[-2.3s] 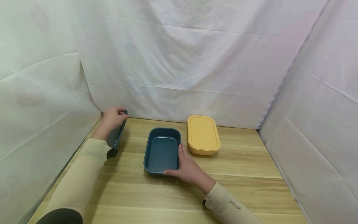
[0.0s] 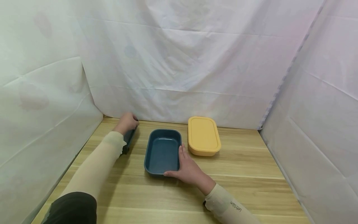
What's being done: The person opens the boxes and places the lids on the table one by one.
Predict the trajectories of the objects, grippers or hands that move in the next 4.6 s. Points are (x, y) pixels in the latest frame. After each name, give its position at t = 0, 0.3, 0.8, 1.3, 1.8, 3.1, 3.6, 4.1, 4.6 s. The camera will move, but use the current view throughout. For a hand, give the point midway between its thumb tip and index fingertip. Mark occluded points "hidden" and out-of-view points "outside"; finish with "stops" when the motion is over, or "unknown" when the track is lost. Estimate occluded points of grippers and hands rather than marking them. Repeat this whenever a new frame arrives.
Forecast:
dark teal lid: (125, 136) (122, 137) (119, 138) (117, 139) stops
left hand: (136, 122) (137, 124) (137, 126) (137, 128) (137, 130) (136, 131) (138, 127) (148, 130) (151, 134)

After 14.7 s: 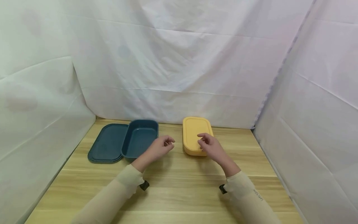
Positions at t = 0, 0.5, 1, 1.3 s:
left hand: (175, 145) (182, 140) (187, 136) (188, 136)
right hand: (199, 139) (212, 129) (212, 124) (211, 122)

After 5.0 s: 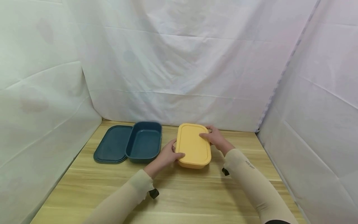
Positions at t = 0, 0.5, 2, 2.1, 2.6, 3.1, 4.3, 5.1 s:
yellow box with lid: (194, 146) (191, 147) (186, 149) stops
left hand: (182, 147) (179, 149) (174, 151) (173, 151) (173, 152) (174, 154) (181, 153) (180, 153)
right hand: (202, 132) (200, 133) (196, 134) stops

